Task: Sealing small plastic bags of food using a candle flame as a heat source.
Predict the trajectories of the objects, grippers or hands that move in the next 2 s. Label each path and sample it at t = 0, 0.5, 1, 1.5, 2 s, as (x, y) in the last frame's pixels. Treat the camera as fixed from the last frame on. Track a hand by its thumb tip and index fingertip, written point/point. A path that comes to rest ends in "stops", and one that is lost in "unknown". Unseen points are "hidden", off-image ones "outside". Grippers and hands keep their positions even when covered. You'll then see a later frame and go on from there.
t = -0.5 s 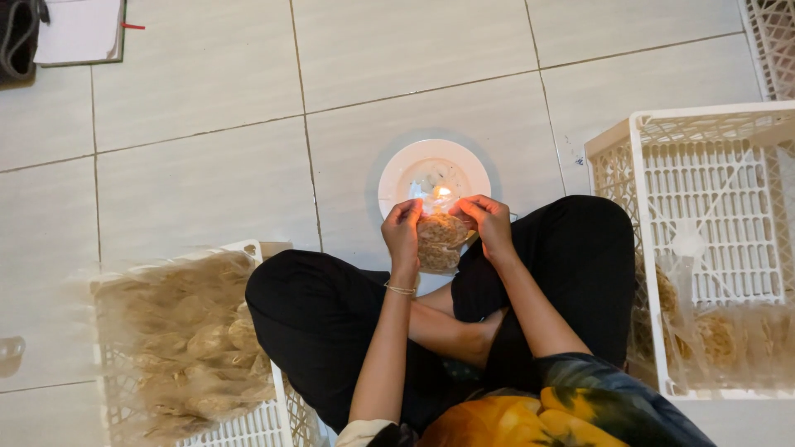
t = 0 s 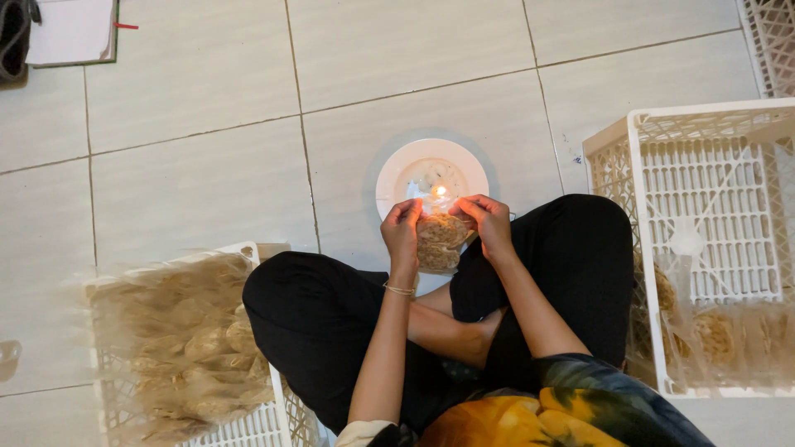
left hand: (419, 201)/(417, 201) (422, 200)/(421, 200) (423, 200)/(423, 200) (426, 205)/(426, 205) (438, 208)/(436, 207)
right hand: (461, 201)/(457, 205) (463, 199)/(459, 205) (466, 200)/(461, 204) (459, 209)/(460, 204) (450, 212)/(454, 211)

